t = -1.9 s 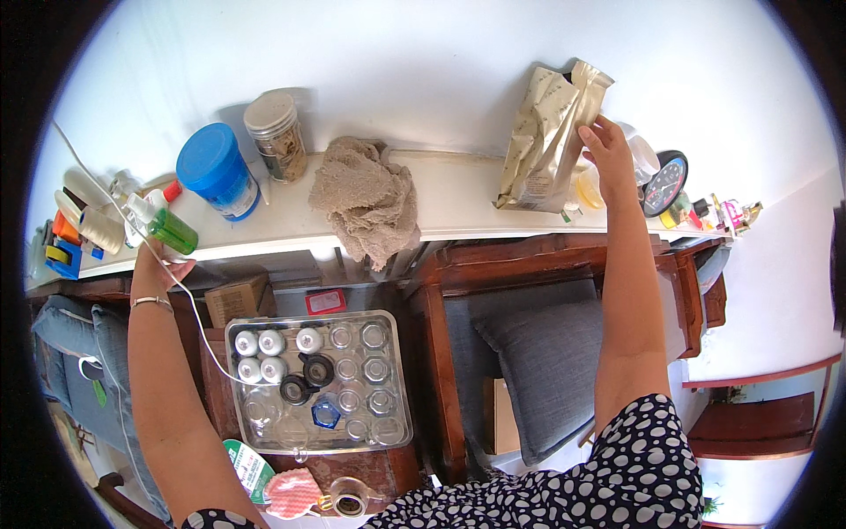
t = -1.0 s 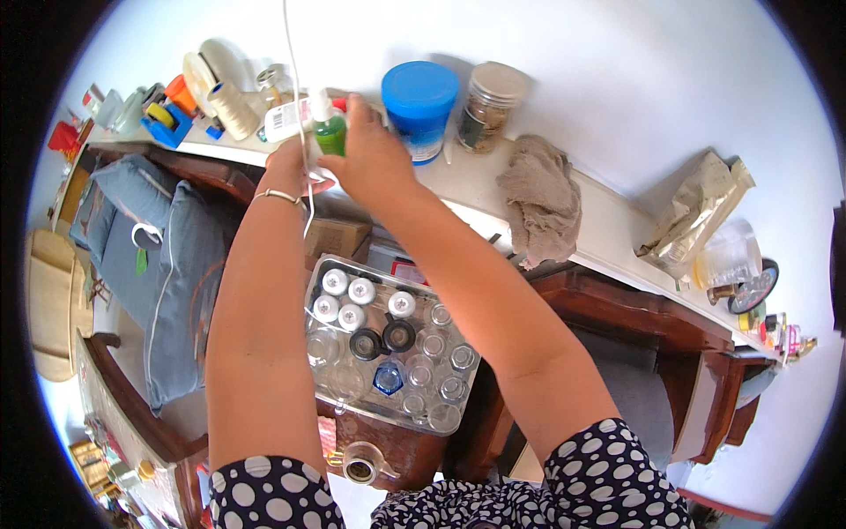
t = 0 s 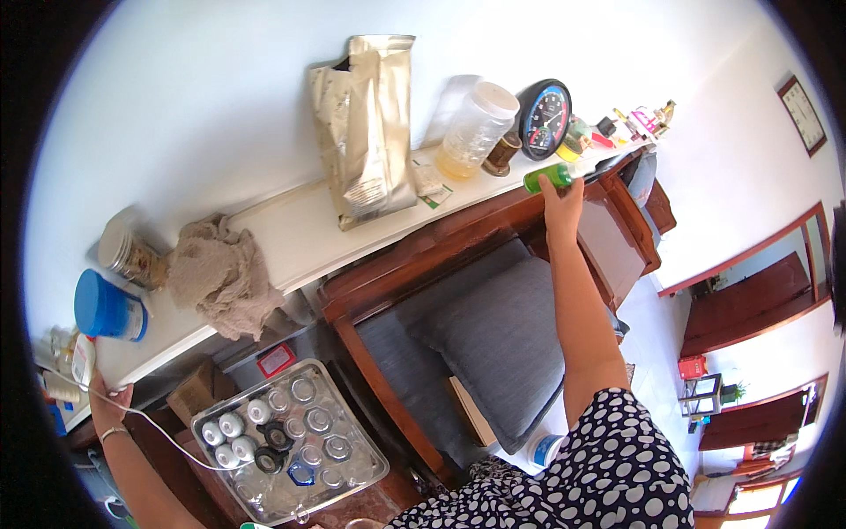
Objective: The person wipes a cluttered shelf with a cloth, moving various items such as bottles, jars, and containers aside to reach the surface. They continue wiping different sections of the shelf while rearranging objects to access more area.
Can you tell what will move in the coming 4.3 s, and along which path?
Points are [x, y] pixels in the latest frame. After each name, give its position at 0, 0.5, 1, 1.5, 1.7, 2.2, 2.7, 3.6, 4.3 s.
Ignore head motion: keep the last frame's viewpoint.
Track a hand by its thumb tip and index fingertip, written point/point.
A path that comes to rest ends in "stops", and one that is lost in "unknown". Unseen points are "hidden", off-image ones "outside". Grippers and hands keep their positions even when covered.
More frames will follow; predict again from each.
green spray bottle: [553, 177] [506, 164] [497, 160] [486, 157] stops
blue plastic tub: [110, 308] [110, 308] [110, 308] [110, 308] [110, 308] [103, 321] [85, 334] [284, 195] [292, 182]
right hand: [539, 177]/[557, 171] [494, 169]/[513, 160] [475, 170]/[502, 161] [481, 169]/[510, 154] [425, 197]/[441, 173] [109, 331]/[70, 278] [109, 360]/[64, 320] [283, 193]/[284, 139] [129, 276]/[134, 216]

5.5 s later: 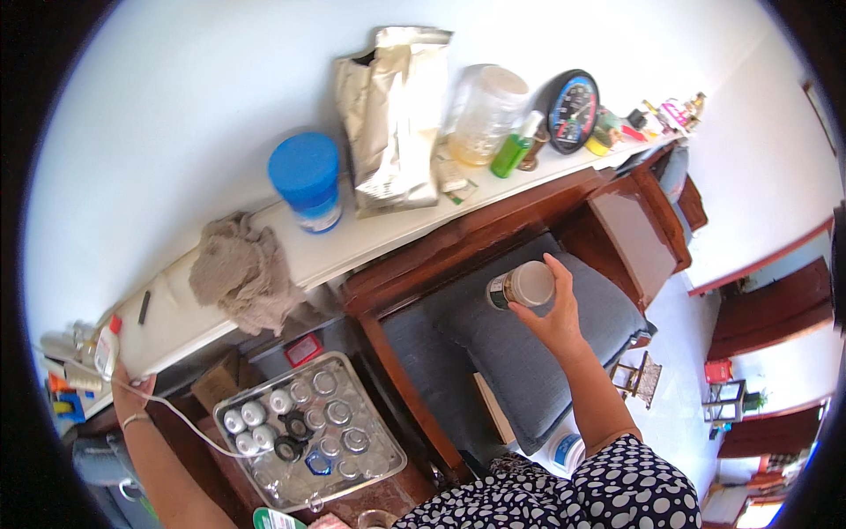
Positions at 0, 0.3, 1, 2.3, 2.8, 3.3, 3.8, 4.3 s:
clear jar with beige lid: [521, 287] [457, 277] [243, 201] [259, 199] stops
beige cloth: [245, 271] [245, 271] [245, 271] [245, 271] [245, 271] [236, 269] [152, 328] [254, 296]
black marker: [144, 307] [144, 307] [144, 307] [146, 315] [124, 325] stops
small white plastic nozzle: [172, 294] [172, 294] [172, 294] [136, 311] [118, 357] stops
left hand: [119, 354]/[128, 352] [121, 349]/[134, 352] [122, 344]/[138, 348] [128, 347]/[136, 351] [126, 344]/[138, 341] [126, 342]/[138, 344] [128, 335]/[143, 338] [123, 342]/[137, 350]
right hand: [514, 304]/[549, 255] [455, 302]/[491, 236] [259, 207]/[227, 167] [152, 286]/[150, 283] [139, 328]/[129, 297] [232, 287]/[219, 251] [156, 340]/[142, 323] [256, 300]/[232, 270]

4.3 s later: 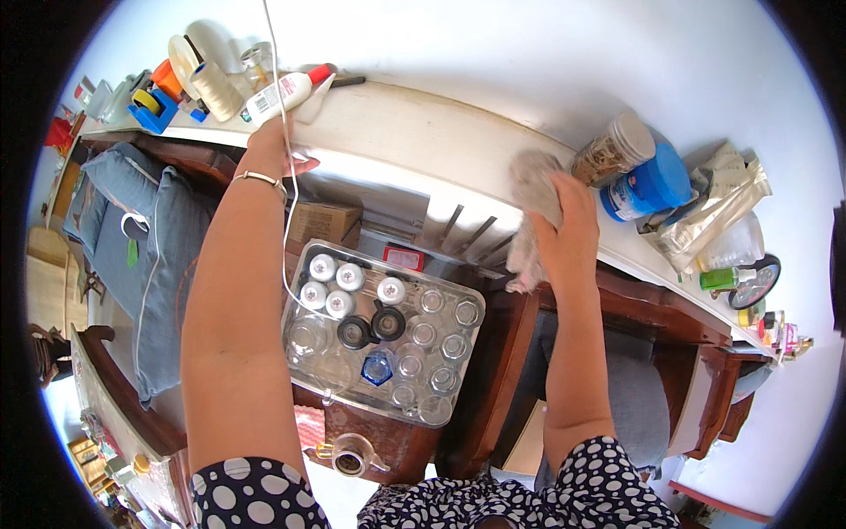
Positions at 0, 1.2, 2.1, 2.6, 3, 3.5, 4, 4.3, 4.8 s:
beige cloth: [535, 205] [529, 191] [479, 177] [460, 167] [350, 128] [511, 204] [379, 150] [341, 127] [538, 204]
right hand: [529, 208]/[543, 168] [523, 206]/[535, 170] [482, 184]/[490, 139] [470, 206]/[453, 166] [337, 146]/[327, 134] [532, 227]/[514, 193] [387, 164]/[378, 153] [330, 144]/[317, 134] [551, 235]/[541, 197]

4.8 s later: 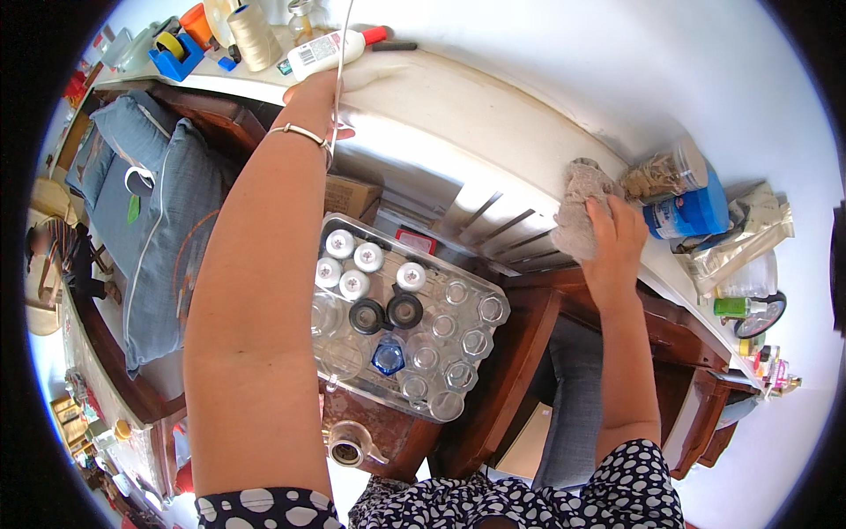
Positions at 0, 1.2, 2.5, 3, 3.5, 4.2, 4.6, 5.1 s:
beige cloth: [584, 209] [595, 207] [585, 194] [487, 132] [469, 111] [466, 140] [376, 103] [595, 212]
right hand: [591, 242]/[591, 203] [584, 226]/[608, 185] [573, 217]/[600, 178] [470, 129]/[484, 103] [474, 122]/[493, 85] [475, 162]/[465, 131] [396, 118]/[388, 87] [605, 237]/[604, 205]

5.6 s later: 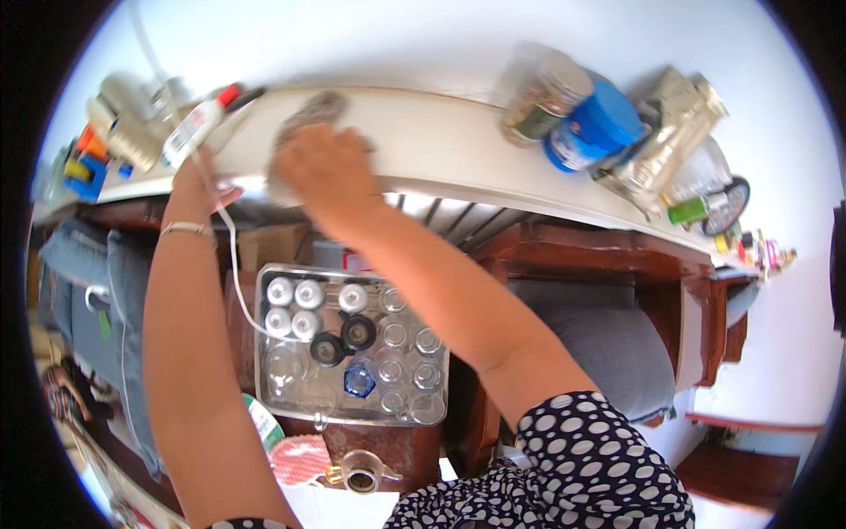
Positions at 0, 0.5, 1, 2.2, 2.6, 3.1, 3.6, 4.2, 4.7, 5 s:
beige cloth: [307, 143] [359, 222] [549, 469] [591, 465] [582, 467] outside outside outside [266, 518] [254, 525]
left hand: [208, 141]/[217, 152] [219, 134]/[232, 143] [171, 200]/[173, 202] outside outside outside outside outside/[222, 522] [171, 462]/[163, 451] [117, 368]/[112, 355]
right hand: [308, 179]/[294, 160] [346, 244]/[376, 177] [546, 474]/[542, 447] [594, 461]/[592, 445] [585, 465]/[583, 444] [511, 528]/[512, 511] outside [268, 528]/[270, 512] [257, 511]/[269, 497] [255, 526]/[268, 517]

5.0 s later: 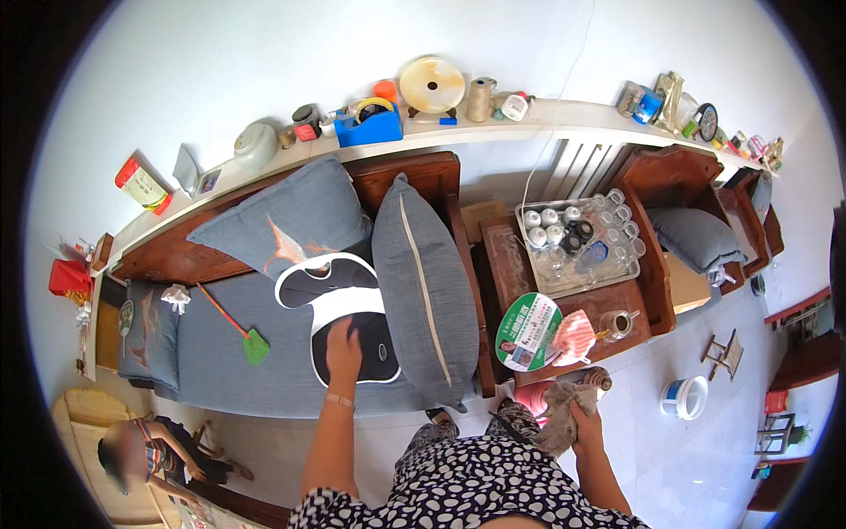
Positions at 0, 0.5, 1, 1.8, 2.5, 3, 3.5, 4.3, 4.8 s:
beige cloth: [564, 415] [573, 418] [575, 383] [605, 110] [557, 124] [558, 119] [573, 123] [558, 127] [586, 124]
left hand: [355, 335]/[349, 320] [348, 166]/[338, 153] [341, 171]/[318, 149] [322, 190]/[299, 155] stops
right hand: [574, 403]/[576, 393] [580, 407]/[587, 396] [583, 370]/[589, 362] [606, 102]/[615, 101] [556, 125]/[559, 112] [562, 115]/[568, 108] [574, 123]/[574, 114] [558, 126]/[557, 117] [584, 122]/[586, 116]

